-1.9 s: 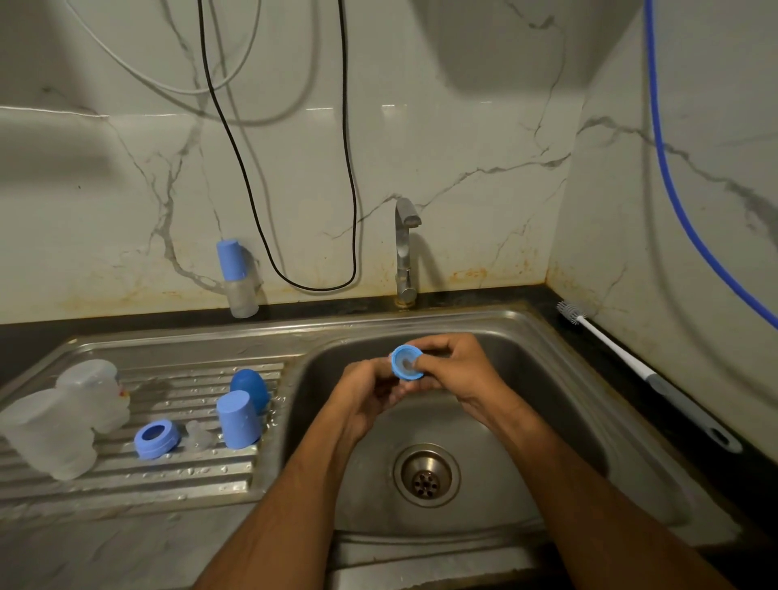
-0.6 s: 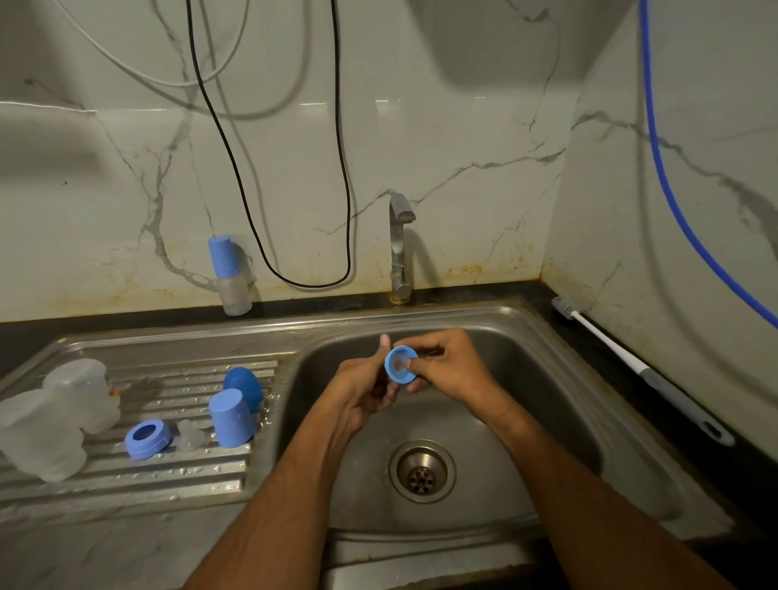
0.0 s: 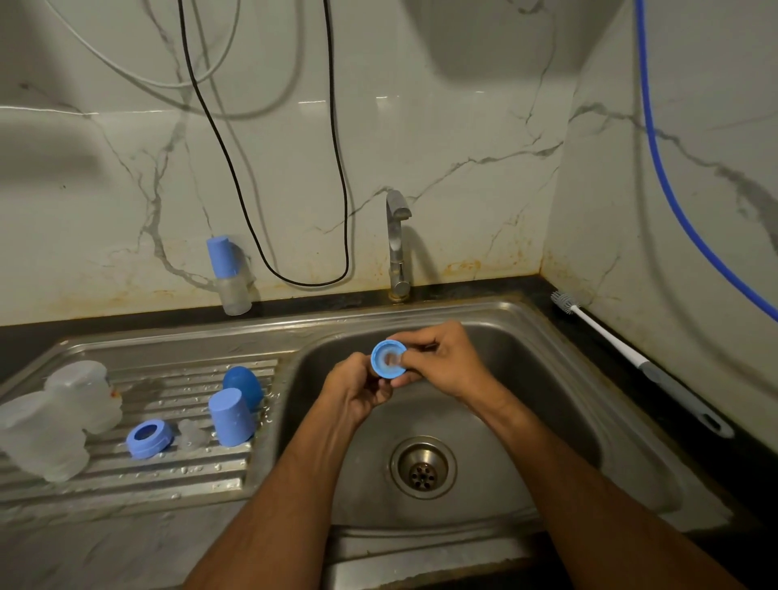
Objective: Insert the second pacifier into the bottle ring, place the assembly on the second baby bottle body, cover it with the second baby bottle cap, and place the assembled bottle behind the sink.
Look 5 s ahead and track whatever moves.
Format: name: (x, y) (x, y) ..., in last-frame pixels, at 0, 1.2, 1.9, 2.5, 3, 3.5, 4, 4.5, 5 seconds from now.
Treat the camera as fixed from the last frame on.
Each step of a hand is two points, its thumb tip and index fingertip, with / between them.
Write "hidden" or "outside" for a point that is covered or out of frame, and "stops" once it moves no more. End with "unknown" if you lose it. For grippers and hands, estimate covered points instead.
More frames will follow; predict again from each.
sky-blue bottle ring: (389, 359) (393, 363) (395, 371) (375, 353) (247, 364) (165, 366) (174, 364) (262, 326) (445, 275)
clear silicone nipple: (390, 359) (392, 362) (396, 358) (381, 337) (254, 345) (172, 347) (180, 346) (280, 314) (469, 273)
small clear printed baby bottle body: (88, 394) (88, 394) (88, 394) (88, 394) (88, 394) (95, 401) (103, 408) (172, 338) (352, 262)
left hand: (379, 373)/(391, 363) (386, 358)/(387, 356) (392, 347)/(390, 333) (355, 342)/(354, 333) (205, 357)/(202, 344) (96, 373)/(90, 353) (102, 380)/(95, 358) (179, 323)/(150, 301) (349, 272)/(344, 287)
right hand: (398, 359)/(389, 339) (394, 356)/(386, 341) (390, 381)/(390, 349) (370, 365)/(372, 333) (244, 379)/(240, 347) (161, 382)/(162, 345) (171, 379)/(168, 344) (255, 340)/(269, 292) (443, 288)/(455, 262)

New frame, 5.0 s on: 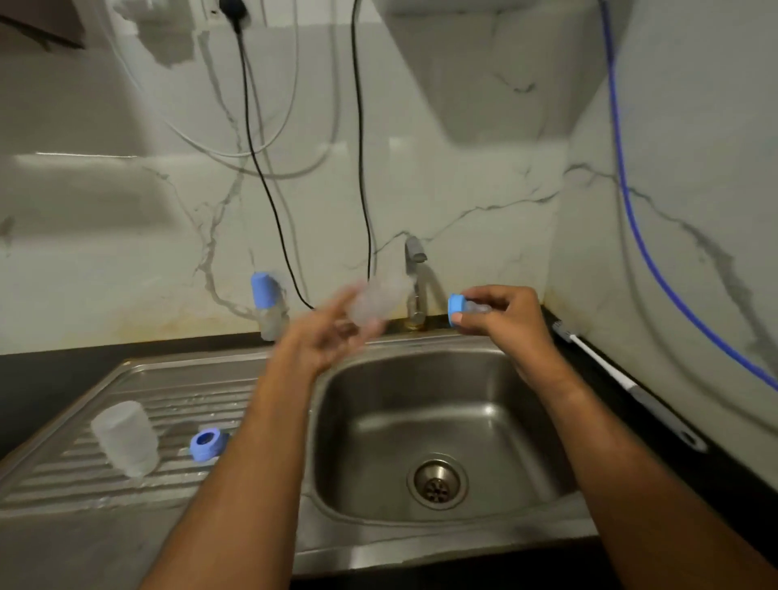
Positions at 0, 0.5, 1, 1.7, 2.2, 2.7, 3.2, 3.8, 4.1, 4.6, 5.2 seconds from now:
sky-blue bottle ring: (456, 310) (473, 340) (431, 342) (412, 368) (415, 364) stops
clear silicone nipple: (475, 309) (492, 338) (448, 341) (420, 358) (422, 353) stops
small clear printed baby bottle body: (379, 299) (408, 389) (395, 380) (405, 389) (409, 386) stops
left hand: (378, 308)/(373, 319) (421, 395)/(394, 381) (409, 402)/(393, 375) (420, 404)/(407, 374) (427, 398)/(414, 372) (428, 399)/(415, 371) (429, 396)/(417, 369) stops
right hand: (454, 321)/(463, 300) (470, 351)/(479, 326) (430, 351)/(437, 329) (412, 376)/(415, 351) (401, 372)/(422, 357) (402, 369)/(418, 352) (405, 369)/(418, 348) (406, 371)/(415, 343) (408, 363)/(420, 328) (412, 365)/(416, 334) (399, 373)/(414, 342)

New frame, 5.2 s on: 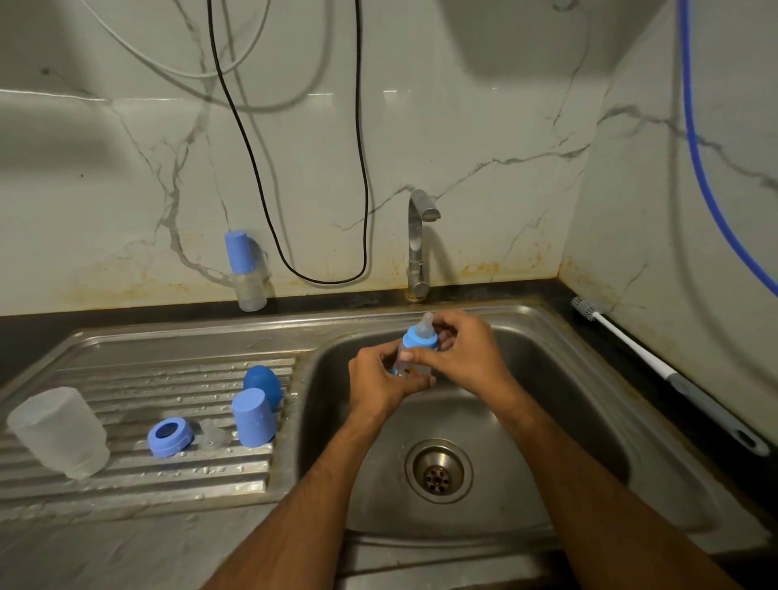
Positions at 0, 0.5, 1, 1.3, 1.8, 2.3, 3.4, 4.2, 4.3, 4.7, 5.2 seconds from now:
sky-blue bottle ring: (419, 339) (423, 339) (422, 338) (417, 339) (423, 334) (410, 335) (177, 312) (377, 311) (387, 317) (383, 342) (399, 352)
clear silicone nipple: (425, 325) (426, 323) (424, 321) (421, 322) (427, 317) (415, 319) (176, 293) (377, 294) (387, 300) (384, 324) (404, 335)
small clear printed baby bottle body: (412, 364) (418, 363) (420, 363) (413, 363) (418, 358) (405, 359) (181, 339) (377, 336) (388, 342) (384, 366) (396, 373)
dark blue domed bottle cap: (263, 383) (263, 383) (263, 383) (263, 383) (263, 383) (263, 383) (259, 378) (464, 281) (515, 250) (471, 380) (427, 313)
left hand: (432, 378)/(419, 347) (437, 381)/(425, 350) (437, 385)/(429, 358) (430, 381)/(422, 356) (434, 378)/(429, 355) (426, 374)/(405, 352) (213, 341)/(180, 333) (402, 344)/(371, 322) (411, 350)/(381, 326) (406, 374)/(378, 352) (416, 385)/(393, 358)
right hand: (403, 355)/(420, 318) (416, 347)/(423, 316) (428, 348)/(427, 314) (418, 346)/(421, 315) (423, 338)/(420, 312) (406, 334)/(405, 312) (270, 394)/(249, 366) (476, 282)/(467, 260) (506, 277)/(491, 265) (462, 367)/(478, 368) (427, 325)/(436, 285)

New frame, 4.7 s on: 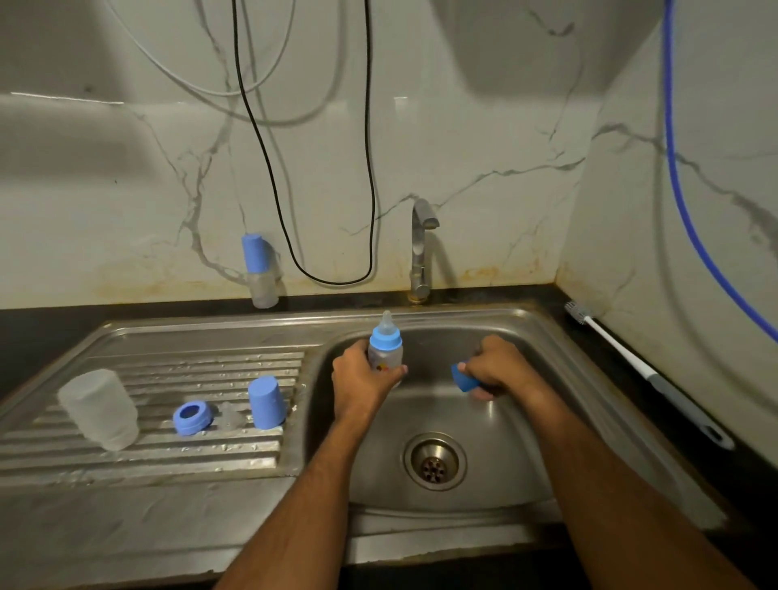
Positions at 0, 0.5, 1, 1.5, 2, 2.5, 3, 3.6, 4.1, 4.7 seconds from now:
sky-blue bottle ring: (385, 338) (400, 348) (401, 356) hidden hidden hidden hidden hidden hidden hidden
clear silicone nipple: (387, 322) (404, 333) hidden hidden hidden hidden hidden hidden hidden hidden
small clear printed baby bottle body: (385, 360) (396, 367) (397, 368) (397, 363) (395, 361) (403, 358) (395, 349) (363, 311) (286, 284) (294, 294)
dark blue domed bottle cap: (466, 376) (425, 313) (407, 335) (407, 334) (408, 329) (414, 325) (396, 313) (365, 271) (282, 248) (288, 264)
left hand: (406, 368)/(381, 347) (414, 379)/(394, 354) (414, 379)/(397, 350) (417, 374)/(399, 345) (418, 369)/(402, 346) (425, 370)/(409, 343) (414, 359)/(400, 337) (374, 319)/(352, 291) (289, 290)/(271, 272) (288, 293)/(282, 284)
right hand: (457, 363)/(473, 365) (425, 324)/(435, 287) (411, 348)/(409, 309) (408, 347)/(409, 311) (396, 349)/(410, 312) (400, 338)/(408, 307) (397, 349)/(408, 316) (362, 321)/(370, 300) (277, 288)/(292, 267) (294, 297)/(301, 283)

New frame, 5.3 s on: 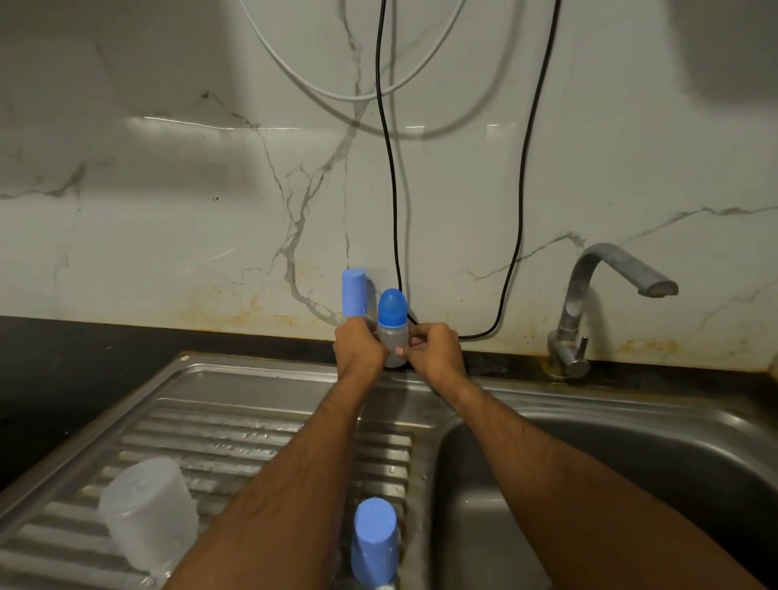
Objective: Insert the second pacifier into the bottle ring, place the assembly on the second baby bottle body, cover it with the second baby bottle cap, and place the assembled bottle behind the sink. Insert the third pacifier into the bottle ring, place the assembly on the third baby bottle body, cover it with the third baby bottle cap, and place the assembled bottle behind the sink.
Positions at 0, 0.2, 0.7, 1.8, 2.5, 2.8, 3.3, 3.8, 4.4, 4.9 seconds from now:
periwinkle bottle ring: hidden hidden hidden hidden (304, 430) (489, 433) (590, 534) (565, 503) (580, 480) (574, 468)
clear silicone nipple: (320, 557) (320, 557) (320, 557) (320, 557) (352, 460) (567, 437) (754, 589) (635, 487) (653, 495) (619, 485)
left hand: (383, 342)/(378, 334) (383, 345)/(376, 336) (386, 352)/(365, 337) (291, 547)/(287, 499) (310, 441)/(294, 434) (507, 435)/(493, 425) (604, 502)/(582, 500) (577, 504)/(567, 491) (587, 480)/(580, 478) (574, 486)/(569, 455)
right hand: (394, 352)/(403, 335) (402, 354)/(411, 338) (419, 366)/(435, 346) (307, 570)/(301, 517) (362, 466)/(349, 439) (597, 435)/(594, 423) outside (662, 484)/(650, 480) (658, 467)/(637, 475) (652, 516)/(621, 478)

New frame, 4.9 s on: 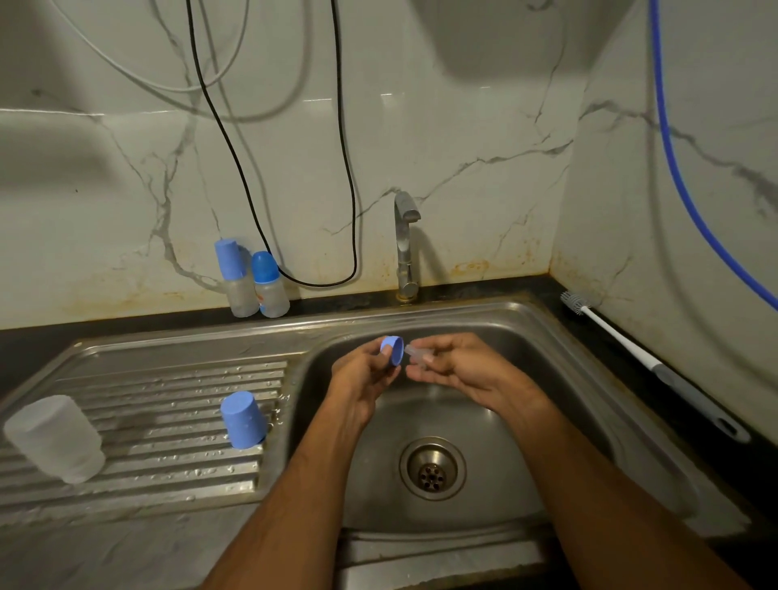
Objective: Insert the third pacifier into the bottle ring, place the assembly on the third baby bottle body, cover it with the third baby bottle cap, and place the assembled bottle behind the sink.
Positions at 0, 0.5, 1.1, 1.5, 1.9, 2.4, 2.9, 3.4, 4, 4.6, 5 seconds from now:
periwinkle bottle ring: (391, 350) (406, 347) (401, 348) (403, 358) (397, 361) (409, 357) (404, 349) (400, 354) (392, 356) (408, 358) (393, 364)
clear silicone nipple: (418, 354) (413, 350) (392, 341) (398, 348) (394, 348) (417, 342) (417, 339) (411, 348) (405, 349) (419, 348) (408, 355)
left hand: (388, 360)/(389, 343) (398, 359)/(404, 341) (387, 341)/(389, 328) (393, 339)/(405, 337) (385, 337)/(399, 333) (402, 336)/(406, 327) (395, 327)/(410, 339) (399, 326)/(413, 349) (388, 333)/(408, 361) (405, 331)/(415, 356) (392, 331)/(408, 373)
right hand: (426, 363)/(413, 347) (418, 349)/(419, 336) (420, 355)/(411, 320) (397, 364)/(393, 338) (392, 362)/(387, 350) (415, 349)/(414, 341) (415, 348)/(412, 326) (411, 340)/(406, 332) (407, 353)/(394, 333) (419, 337)/(416, 341) (405, 367)/(394, 347)

